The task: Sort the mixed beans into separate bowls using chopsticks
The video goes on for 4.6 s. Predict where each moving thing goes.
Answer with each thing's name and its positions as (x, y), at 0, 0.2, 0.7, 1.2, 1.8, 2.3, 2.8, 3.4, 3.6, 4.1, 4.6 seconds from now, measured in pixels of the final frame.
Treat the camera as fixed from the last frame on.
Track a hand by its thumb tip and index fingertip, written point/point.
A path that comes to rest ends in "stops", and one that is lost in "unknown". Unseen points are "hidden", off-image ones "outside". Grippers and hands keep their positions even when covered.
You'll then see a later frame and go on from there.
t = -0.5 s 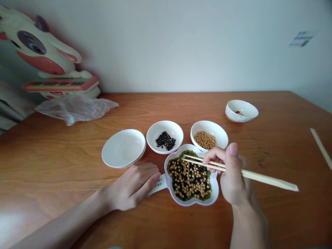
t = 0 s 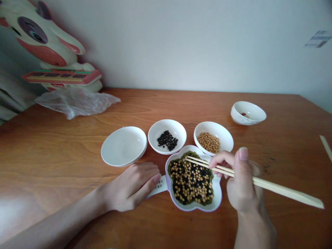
pair of wooden chopsticks: (236, 174) (236, 174) (235, 175) (236, 176) (262, 174) (278, 180) (246, 178) (249, 180) (261, 182) (263, 185) (256, 184)
right hand: (243, 153)/(211, 173) (244, 153)/(211, 173) (237, 153)/(211, 174) (236, 154)/(211, 173) outside/(259, 175) outside/(273, 184) (251, 159)/(222, 172) (254, 157)/(226, 179) (276, 161)/(237, 182) (275, 161)/(234, 184) (274, 160)/(234, 187)

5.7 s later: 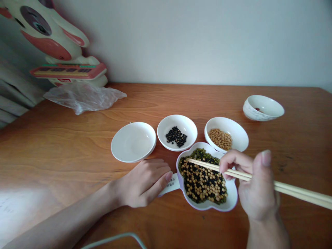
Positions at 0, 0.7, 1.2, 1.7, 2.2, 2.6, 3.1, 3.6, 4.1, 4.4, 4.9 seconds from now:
pair of wooden chopsticks: (243, 176) (249, 181) (250, 181) (248, 179) (248, 179) (249, 180) (258, 166) (275, 150) (276, 166) (268, 173) (253, 176)
right hand: (268, 156)/(224, 178) (287, 162)/(232, 183) (287, 159)/(235, 182) (274, 157)/(229, 179) (274, 156)/(230, 180) (280, 155)/(231, 179) (274, 151)/(267, 169) (296, 154)/(289, 158) (301, 149)/(275, 167) (279, 152)/(244, 169) (229, 156)/(214, 173)

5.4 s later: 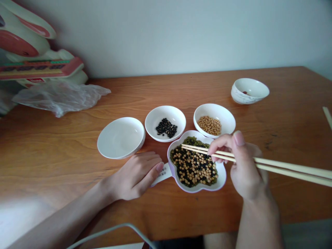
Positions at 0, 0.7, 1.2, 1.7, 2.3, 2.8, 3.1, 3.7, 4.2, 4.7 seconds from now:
pair of wooden chopsticks: (241, 159) (244, 161) (243, 160) (244, 161) (243, 161) (249, 155) (257, 149) (254, 161) (247, 163) (247, 161)
right hand: (237, 136)/(211, 156) (259, 144)/(221, 162) (255, 142)/(217, 162) (252, 140)/(218, 163) (252, 138)/(217, 162) (274, 129)/(227, 149) (258, 130)/(242, 145) (266, 138)/(224, 160) (248, 142)/(218, 161) (250, 141)/(218, 160)

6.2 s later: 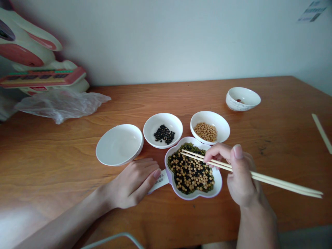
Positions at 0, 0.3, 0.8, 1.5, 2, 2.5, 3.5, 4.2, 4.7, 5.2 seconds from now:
pair of wooden chopsticks: (233, 169) (233, 169) (234, 168) (257, 157) (260, 155) (251, 169) (242, 171) (256, 154) (248, 173) (246, 171)
right hand: (235, 148)/(207, 166) (234, 148)/(208, 166) (235, 149)/(208, 166) outside/(258, 160) outside/(258, 154) (296, 159)/(230, 163) (250, 151)/(216, 170) (331, 151)/(255, 152) (274, 154)/(224, 170) (263, 152)/(220, 168)

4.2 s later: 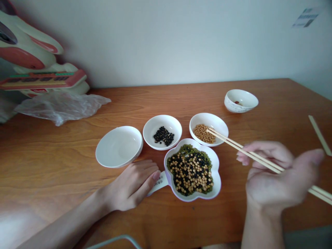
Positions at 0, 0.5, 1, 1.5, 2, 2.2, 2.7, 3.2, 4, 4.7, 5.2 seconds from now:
pair of wooden chopsticks: (253, 156) (245, 174) (244, 173) (244, 172) (246, 171) (246, 165) (247, 170) (245, 173) (242, 170) (259, 159) (247, 171)
right hand: (325, 152)/(253, 154) (270, 156)/(223, 172) (260, 154)/(219, 169) (253, 152)/(219, 170) (265, 151)/(226, 168) (249, 148)/(226, 159) (253, 151)/(225, 165) (251, 154)/(223, 171) (243, 151)/(218, 167) outside/(262, 163) (281, 155)/(229, 170)

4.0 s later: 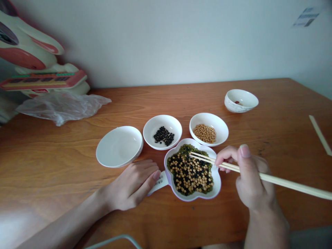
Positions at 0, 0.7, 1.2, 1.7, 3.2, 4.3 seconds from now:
pair of wooden chopsticks: (242, 170) (259, 159) (247, 171) (234, 173) hidden (227, 173)
right hand: (243, 151)/(218, 167) outside/(262, 163) (281, 155)/(229, 170) (236, 152)/(210, 172) unknown

